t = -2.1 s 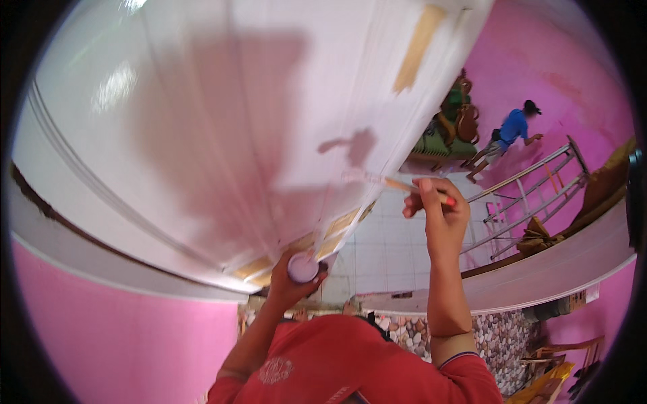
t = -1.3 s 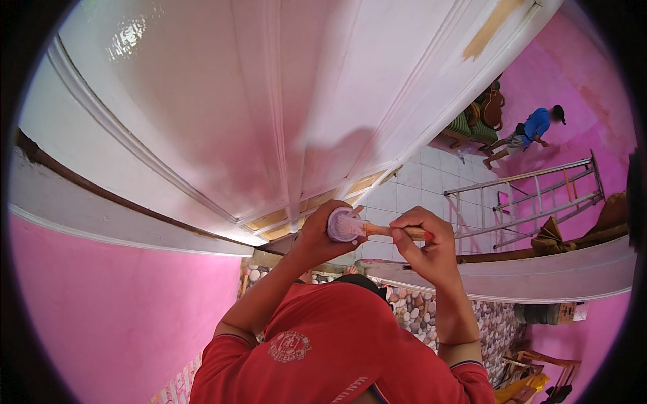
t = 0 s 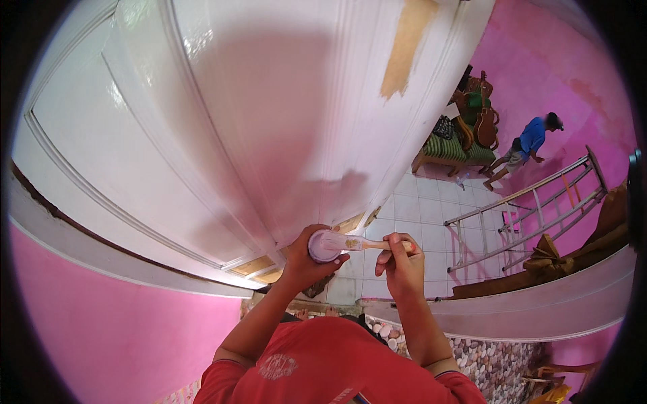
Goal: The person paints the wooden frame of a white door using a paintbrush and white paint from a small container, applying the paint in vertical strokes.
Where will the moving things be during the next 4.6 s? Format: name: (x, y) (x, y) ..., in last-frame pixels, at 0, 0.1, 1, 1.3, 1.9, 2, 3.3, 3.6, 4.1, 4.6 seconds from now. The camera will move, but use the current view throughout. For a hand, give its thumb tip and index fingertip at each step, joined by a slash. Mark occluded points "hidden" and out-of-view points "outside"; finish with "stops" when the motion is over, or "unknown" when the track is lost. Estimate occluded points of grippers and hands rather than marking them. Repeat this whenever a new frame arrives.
wooden paintbrush with red tip: (370, 244) (373, 240) (439, 109) (452, 88) (447, 104) (438, 117) (465, 55) (484, 40) stops
small round paint container: (325, 246) (327, 244) (311, 245) (298, 252) (290, 259) (291, 260) (288, 262) (286, 262) stops
left hand: (346, 259)/(330, 229) (349, 257)/(332, 227) (333, 258)/(317, 231) (317, 264)/(302, 238) (312, 271)/(295, 244) (313, 271)/(294, 245) (305, 272)/(290, 248) (303, 272)/(289, 249) stops
right hand: (397, 232)/(386, 239) (400, 230)/(389, 236) (454, 114)/(452, 118) (463, 101)/(463, 103) (456, 110)/(459, 111) (446, 120)/(450, 121) (470, 54)/(474, 61) (494, 39)/(493, 48) (496, 32)/(497, 41) (495, 31)/(497, 40)

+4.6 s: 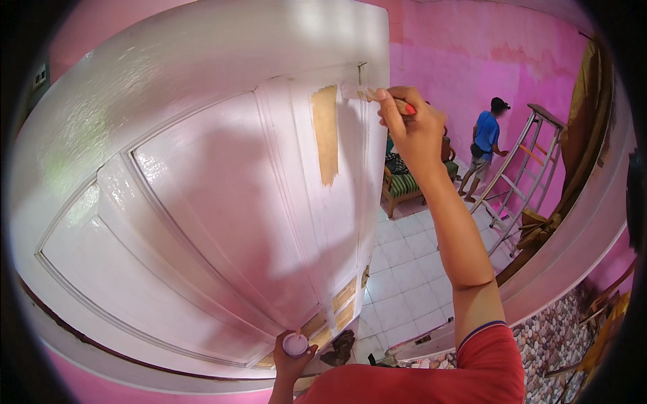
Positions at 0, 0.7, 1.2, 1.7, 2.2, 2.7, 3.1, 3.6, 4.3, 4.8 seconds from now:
wooden paintbrush with red tip: (376, 98) (364, 191) (342, 296) (327, 327) (343, 315) (353, 304) (353, 302) (369, 201) (365, 185) (362, 132)
small round paint container: (295, 344) (300, 343) (308, 329) (317, 327) (319, 325) (320, 319) (320, 314) (310, 323) (304, 336) (300, 339)
left hand: (316, 348)/(293, 333) (318, 346)/(298, 331) (327, 335)/(305, 316) (336, 334)/(315, 312) (338, 332)/(317, 311) (340, 325)/(319, 304) (342, 322)/(320, 301) (333, 328)/(312, 309) (325, 340)/(303, 323) (322, 343)/(300, 327)
right hand: (382, 90)/(388, 94) (367, 195)/(372, 193) (362, 288)/(363, 282) (331, 332)/(334, 325) (349, 313)/(351, 310) (372, 285)/(369, 293) (376, 287)/(371, 296) (386, 205)/(385, 206) (375, 192)/(379, 186) (370, 147)/(374, 140)

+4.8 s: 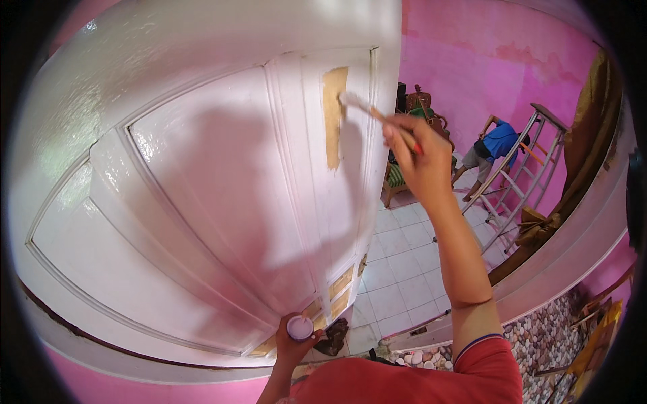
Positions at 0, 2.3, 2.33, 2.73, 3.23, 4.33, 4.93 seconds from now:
wooden paintbrush with red tip: (379, 116) (390, 78) (394, 79) (372, 185) (374, 174) (388, 183) (395, 182)
small round paint container: (299, 328) (300, 339) (299, 338) (300, 340) (299, 340) (299, 343) (307, 340)
left hand: (322, 333)/(299, 316) (319, 342)/(297, 326) (318, 342)/(297, 326) (316, 344)/(297, 328) (316, 345)/(297, 328) (323, 347)/(300, 329) (329, 345)/(307, 328)
right hand: (387, 132)/(391, 125) (391, 91)/(396, 82) (395, 92)/(400, 82) (378, 196)/(381, 186) (376, 189)/(380, 178) (393, 190)/(395, 181) (397, 195)/(398, 188)

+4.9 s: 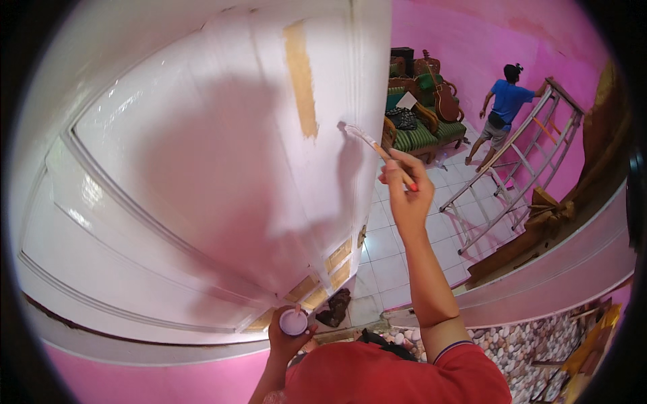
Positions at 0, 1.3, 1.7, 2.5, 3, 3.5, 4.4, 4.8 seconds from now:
wooden paintbrush with red tip: (382, 153) (330, 294) (343, 285) (364, 150) (346, 115) (348, 91) (343, 28) (335, 43)
small round paint container: (293, 322) (308, 298) (309, 297) (299, 305) (293, 313) (292, 317) (290, 318) (288, 319)
left hand: (316, 328)/(293, 309) (329, 308)/(307, 283) (330, 305)/(307, 282) (322, 313)/(298, 291) (315, 319)/(292, 300) (311, 321)/(289, 305) stops
right hand: (385, 168)/(387, 160) (338, 297)/(339, 288) (361, 270)/(357, 275) (380, 160)/(378, 152) (359, 132)/(363, 120) (357, 107)/(361, 93) (342, 39)/(346, 31) (337, 51)/(341, 41)

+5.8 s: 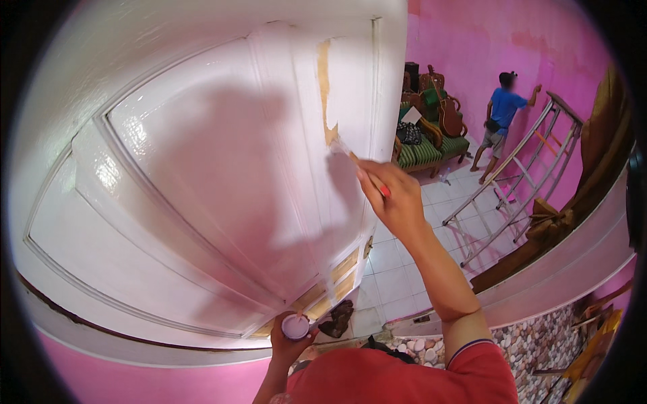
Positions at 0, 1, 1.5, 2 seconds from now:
wooden paintbrush with red tip: (359, 163) (358, 161) (354, 155) (351, 149)
right hand: (361, 172)/(363, 161) (360, 173)/(362, 162) (356, 167)/(360, 154) (355, 158)/(354, 147)

